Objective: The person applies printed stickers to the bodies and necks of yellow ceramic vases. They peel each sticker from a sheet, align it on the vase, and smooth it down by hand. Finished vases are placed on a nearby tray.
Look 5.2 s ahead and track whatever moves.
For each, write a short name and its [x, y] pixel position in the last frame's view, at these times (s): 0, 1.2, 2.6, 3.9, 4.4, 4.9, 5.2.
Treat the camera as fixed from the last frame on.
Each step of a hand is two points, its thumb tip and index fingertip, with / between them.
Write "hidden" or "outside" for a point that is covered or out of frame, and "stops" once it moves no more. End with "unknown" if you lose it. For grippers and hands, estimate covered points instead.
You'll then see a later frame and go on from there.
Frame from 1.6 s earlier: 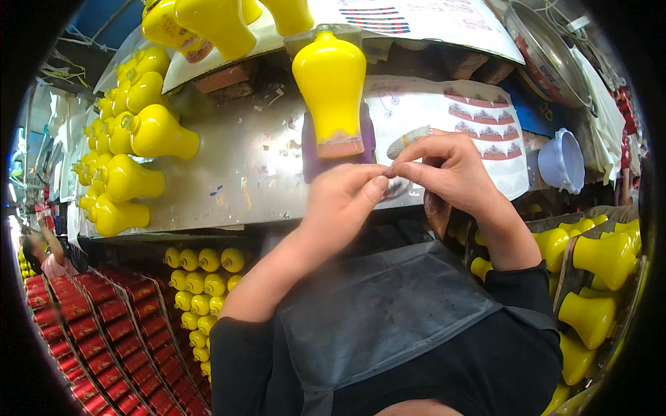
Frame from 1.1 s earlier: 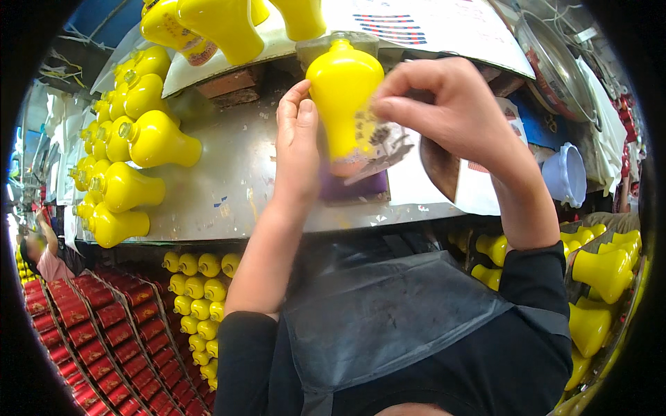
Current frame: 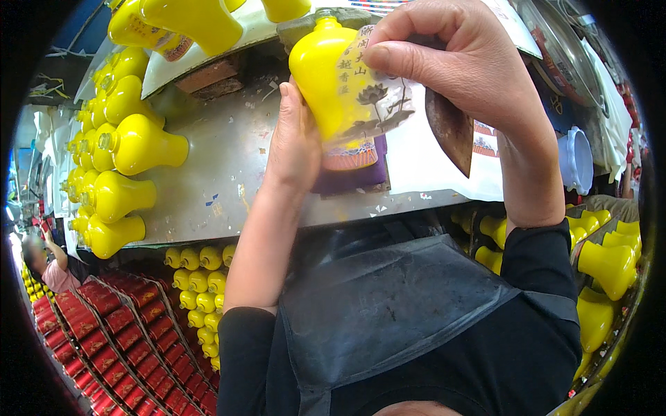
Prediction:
lotus and calligraphy sticker: [373, 96] [337, 86] [339, 87] [338, 93] stops
brown flat scraper: [450, 130] [388, 100] [407, 145] [394, 171] stops
left hand: [279, 80]/[328, 61] [341, 106]/[291, 72] [322, 105]/[279, 64] [336, 116]/[285, 70] [338, 111]/[282, 77] [343, 120]/[281, 78] [344, 124]/[283, 79]
right hand: [381, 47]/[379, 52] [330, 43]/[330, 41] [365, 84]/[368, 48] [355, 115]/[370, 66] [358, 111]/[374, 66] stops

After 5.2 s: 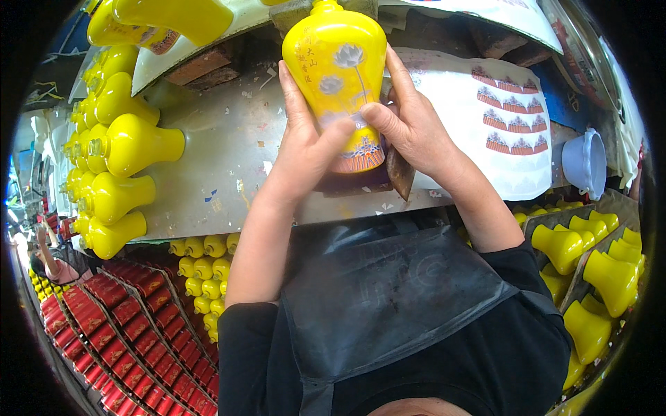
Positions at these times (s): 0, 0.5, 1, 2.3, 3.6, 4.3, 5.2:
lotus and calligraphy sticker: [338, 85] [338, 85] [338, 85] [323, 82] [336, 86] [336, 83] [347, 81]
brown flat scraper: [400, 172] [401, 170] [401, 171] [388, 171] [422, 92] [352, 162] [418, 131]
left hand: [348, 118]/[279, 67] [338, 105]/[285, 61] [336, 103]/[287, 60] [324, 103]/[288, 62] [361, 113]/[274, 60] [267, 91]/[298, 49] [330, 117]/[287, 64]
right hand: [361, 108]/[385, 51] [365, 104]/[383, 50] [364, 105]/[384, 52] [352, 99]/[376, 50] [415, 20]/[393, 21] [387, 151]/[380, 155] [412, 93]/[400, 79]

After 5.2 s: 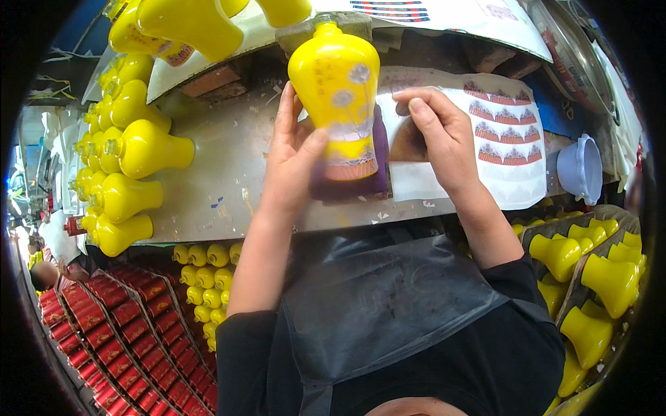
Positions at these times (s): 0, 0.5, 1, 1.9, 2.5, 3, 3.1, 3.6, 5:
lotus and calligraphy sticker: [344, 98] [353, 96] [361, 96] [367, 95] [373, 94] [362, 96] [359, 101] [342, 101] [330, 101]
brown flat scraper: [409, 142] [384, 172] [392, 171] [382, 122] [355, 148] [361, 56] [346, 92] [335, 164] [392, 114]
left hand: [328, 131]/[291, 82] [327, 123]/[296, 88] [326, 123]/[301, 90] [335, 126]/[303, 90] [303, 117]/[307, 91] [356, 179]/[293, 106] [375, 182]/[301, 112] [362, 172]/[305, 113] [338, 118]/[292, 83]
right hand: [402, 108]/[392, 96] [357, 121]/[381, 71] [359, 122]/[378, 75] [386, 141]/[383, 130] [358, 190]/[328, 177] [376, 86]/[349, 62] [373, 114]/[346, 100] [364, 147]/[337, 142] [390, 85]/[379, 72]

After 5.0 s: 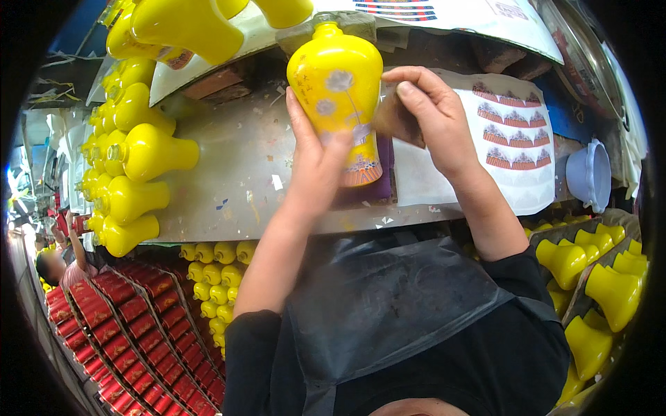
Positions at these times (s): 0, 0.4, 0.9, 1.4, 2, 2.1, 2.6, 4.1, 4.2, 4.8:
brown flat scraper: [398, 119] [387, 169] [387, 169] [392, 171] [395, 173] [397, 173] [394, 155] [406, 102] [409, 110] [406, 169]
left hand: [341, 123]/[294, 85] [343, 124]/[296, 87] [332, 122]/[294, 90] [353, 126]/[291, 90] [358, 128]/[291, 91] [361, 130]/[292, 93] [366, 134]/[296, 89] [339, 127]/[294, 89] [343, 128]/[297, 86] [370, 129]/[295, 86]
right hand: [395, 88]/[384, 74] [354, 122]/[379, 64] [353, 125]/[379, 65] [357, 127]/[380, 63] [355, 135]/[377, 64] [359, 133]/[377, 64] [352, 109]/[376, 49] [417, 89]/[411, 72] [411, 89]/[404, 74] [375, 110]/[378, 62]

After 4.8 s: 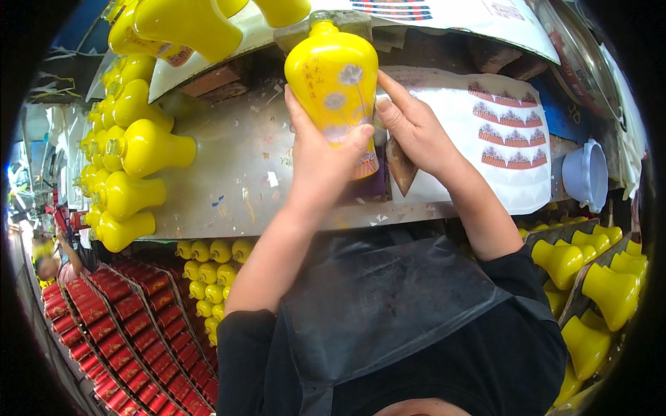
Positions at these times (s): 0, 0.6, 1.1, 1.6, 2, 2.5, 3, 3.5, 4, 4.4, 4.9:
lotus and calligraphy sticker: [339, 100] [335, 101] [344, 100] [346, 100] [349, 101] [352, 101] [349, 100] [335, 103] [343, 103] [350, 103] [350, 119]
brown flat scraper: [401, 166] [398, 172] [398, 109] [398, 114] [405, 115] [357, 20] [333, 159] [352, 131] [377, 65] [344, 37] [330, 68]
left hand: [365, 126]/[292, 84] [365, 127]/[298, 82] [367, 130]/[288, 86] [357, 110]/[285, 63] [320, 57]/[310, 43] [291, 55]/[311, 43] [293, 51]/[307, 37] [281, 59]/[300, 45] [291, 60]/[297, 45] [334, 76]/[299, 43] [312, 35]/[316, 36]
right hand: [370, 107]/[374, 61] [363, 122]/[373, 64] [354, 64]/[367, 45] [354, 73]/[331, 44] [359, 77]/[337, 42] [365, 40]/[350, 17] [353, 158]/[328, 157] [375, 135]/[363, 122] [379, 81]/[385, 52] [349, 27]/[342, 9] [356, 92]/[330, 80]

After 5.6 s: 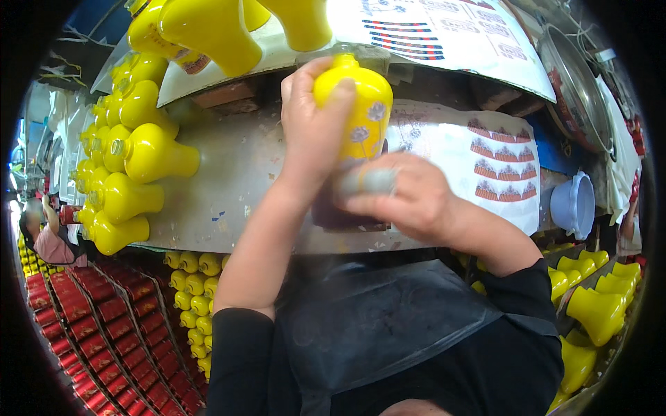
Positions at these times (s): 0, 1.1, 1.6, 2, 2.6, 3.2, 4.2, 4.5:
yellow ceramic vase: [353, 130] [347, 129] [348, 128] [344, 126] [347, 129] [332, 128] [339, 130] [342, 129]
lotus and calligraphy sticker: [361, 133] [343, 133] [344, 135] [364, 129] [376, 146] hidden hidden hidden
brown flat scraper: [346, 182] [374, 96] [376, 183] [385, 143] [360, 194] [539, 202] [507, 170] [478, 138]
left hand: [342, 81]/[329, 65] [366, 163]/[297, 114] [362, 200]/[328, 138] [348, 194]/[307, 139] [359, 191]/[328, 135] [343, 191]/[308, 139] [337, 150]/[287, 105] [349, 148]/[293, 99]
right hand: [363, 206]/[354, 200] [380, 97]/[390, 76] [384, 190]/[393, 186] [385, 162]/[392, 159] [378, 198]/[377, 187] [557, 174]/[553, 172] [510, 124]/[505, 127] [478, 88]/[476, 77]

